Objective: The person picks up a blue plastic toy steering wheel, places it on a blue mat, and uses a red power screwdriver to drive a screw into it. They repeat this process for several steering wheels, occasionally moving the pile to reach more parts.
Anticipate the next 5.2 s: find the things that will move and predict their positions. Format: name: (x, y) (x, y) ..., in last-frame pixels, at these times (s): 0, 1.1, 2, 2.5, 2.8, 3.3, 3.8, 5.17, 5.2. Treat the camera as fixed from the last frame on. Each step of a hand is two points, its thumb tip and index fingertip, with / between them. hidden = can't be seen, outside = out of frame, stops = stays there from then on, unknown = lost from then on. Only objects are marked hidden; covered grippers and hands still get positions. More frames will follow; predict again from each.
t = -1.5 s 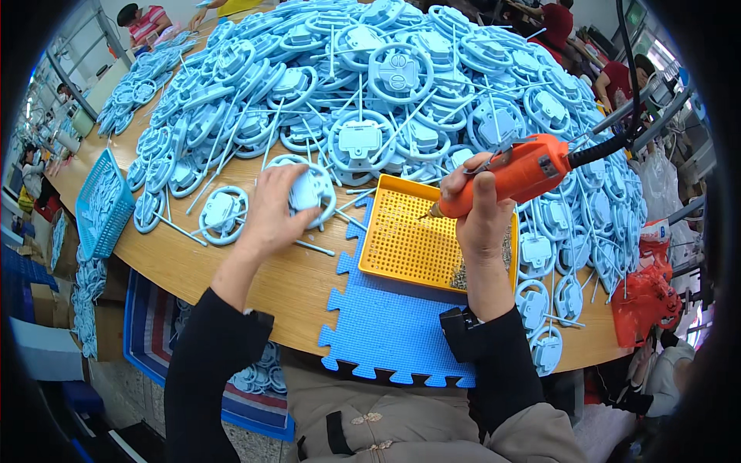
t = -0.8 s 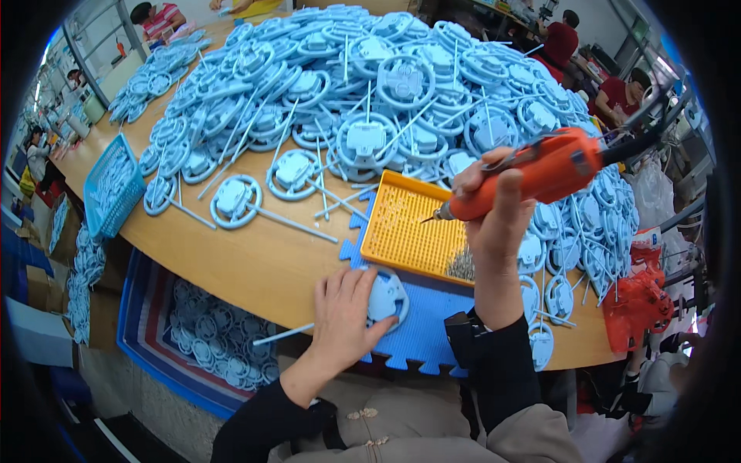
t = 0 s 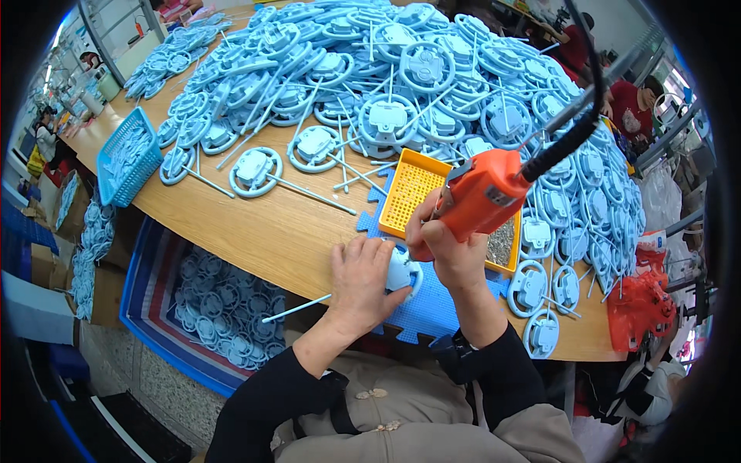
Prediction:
red power screwdriver: (475, 199) (508, 155) (505, 197) (470, 193) (515, 216) (520, 194) (546, 209) (529, 207) (527, 204)
blue toy steering wheel: (255, 171) (251, 176) (397, 277) (395, 274) (360, 298) hidden hidden hidden hidden
left hand: (405, 289)/(393, 248) (250, 185)/(243, 154) (396, 297)/(397, 249) (398, 293)/(391, 248) (371, 316)/(360, 272) (310, 166)/(302, 127) (316, 103)/(349, 72) (262, 127)/(258, 96) (259, 128)/(256, 98)
right hand: (424, 223)/(430, 212) (483, 147)/(479, 150) (471, 208)/(451, 196) (414, 212)/(425, 208) (507, 235)/(476, 208) (506, 210)/(482, 192) (529, 224)/(501, 204) (521, 222)/(494, 200) (517, 221)/(491, 198)

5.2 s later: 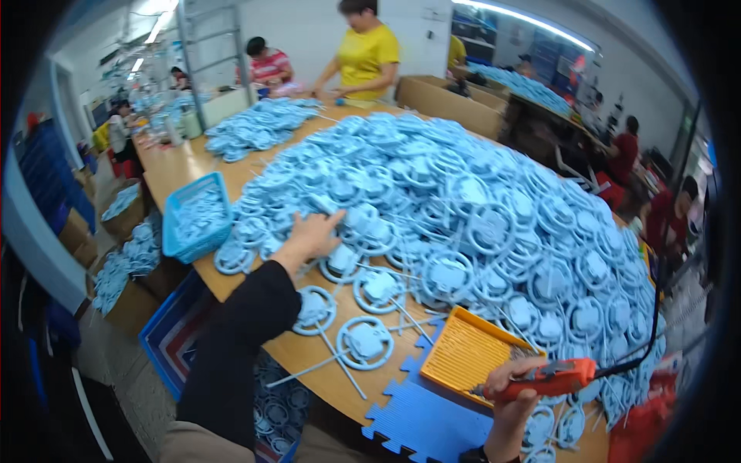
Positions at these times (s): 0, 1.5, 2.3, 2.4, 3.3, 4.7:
red power screwdriver: (546, 380) (573, 385) (579, 400) (572, 388) (557, 353) (572, 408)
blue toy steering wheel: hidden (415, 386) (420, 403) stops
blue toy steering wheel: (490, 229) (490, 229) (512, 225) (489, 223) (452, 432) (466, 424)
left hand: (338, 244)/(341, 213) (408, 400)/(420, 362) (511, 259)/(529, 228) (494, 252)/(504, 228) outside/(450, 452) (466, 443)/(470, 411)
right hand: (533, 396)/(521, 368) (560, 396)/(549, 372) (558, 415)/(558, 375) (561, 396)/(548, 373) (538, 351)/(534, 337) (562, 418)/(552, 393)

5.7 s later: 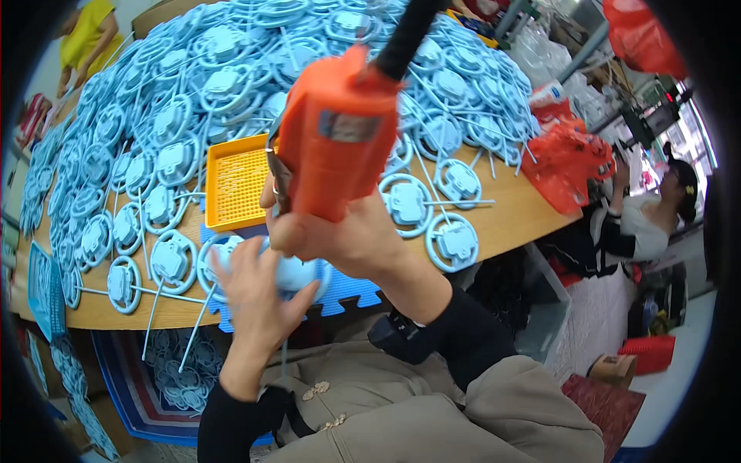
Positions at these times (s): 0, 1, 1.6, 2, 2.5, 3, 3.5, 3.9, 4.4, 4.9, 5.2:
red power screwdriver: (333, 137) (583, 219) (544, 168) (324, 72) (313, 67) (303, 68) (316, 59) (343, 86) (372, 138) (379, 141) (364, 137)
blue toy steering wheel: (405, 205) (414, 214) (243, 288) (140, 258) (155, 242) (284, 270) (301, 252) (301, 252) (301, 252) (301, 252) (306, 250)
blue toy steering wheel: (453, 242) (458, 240) (309, 223) (148, 204) stops
left hand: (311, 285)/(284, 250) (442, 200)/(444, 199) (225, 216)/(219, 218) (120, 222)/(121, 232) (112, 245)/(111, 245) (275, 308)/(264, 309) (278, 310)/(275, 301) (269, 234)/(254, 216) (303, 260)/(299, 253) (312, 264)/(309, 251) (329, 270)/(296, 227)
right hand: (260, 249)/(261, 181) (576, 235)/(559, 206) (538, 181)/(512, 150) (287, 81)/(299, 74) (281, 73)/(292, 75) (272, 72)/(284, 79) (282, 63)/(291, 67) (358, 83)/(304, 91) (389, 187)/(315, 156) (424, 186)/(326, 163) (346, 178)/(314, 157)

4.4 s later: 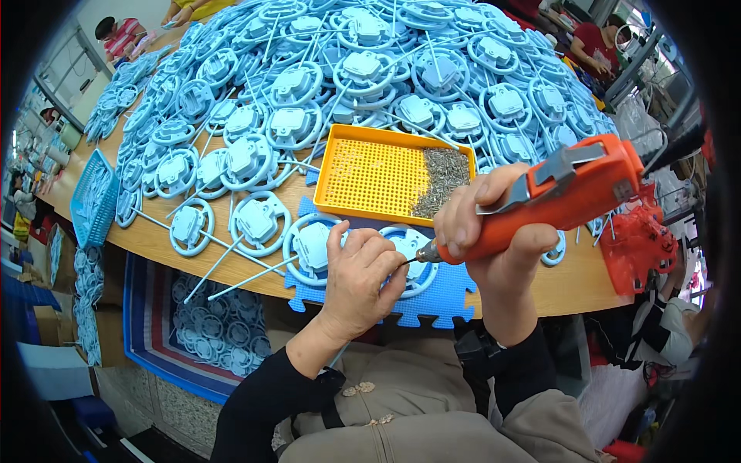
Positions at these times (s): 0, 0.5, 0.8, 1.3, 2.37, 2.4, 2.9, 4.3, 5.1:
red power screwdriver: (544, 197) (545, 200) (521, 185) (503, 177) (465, 84) (464, 85) (478, 82) (452, 177) (453, 176)
blue toy steering wheel: (316, 249) (316, 249) (316, 249) (316, 249) (321, 247) (321, 247) (360, 258) stops
left hand: (401, 268)/(402, 260) (408, 274)/(411, 261) (416, 284)/(403, 234) (418, 281)/(406, 234) (322, 280)/(301, 234) (323, 276)/(302, 230) (374, 284)/(345, 241) (379, 278)/(359, 232) (374, 263)/(365, 245)
right hand: (555, 247)/(479, 187) (571, 252)/(487, 197) (507, 220)/(461, 182) (466, 205)/(446, 185) (437, 80)/(440, 85) (436, 79)/(440, 85) (453, 74)/(450, 78) (418, 212)/(396, 180) (448, 214)/(397, 174)

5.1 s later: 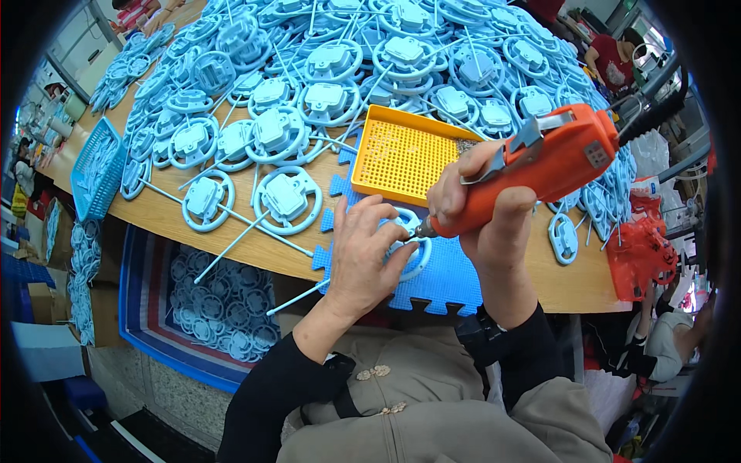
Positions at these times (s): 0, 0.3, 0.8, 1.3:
red power screwdriver: (527, 168) (553, 188) (552, 187) (511, 165)
left hand: (408, 250)/(403, 230) (410, 255)/(409, 249) (412, 262)/(402, 209) (412, 262)/(406, 223)
right hand: (531, 202)/(463, 160) (579, 234)/(499, 174) (533, 232)/(484, 174) (478, 195)/(451, 172)

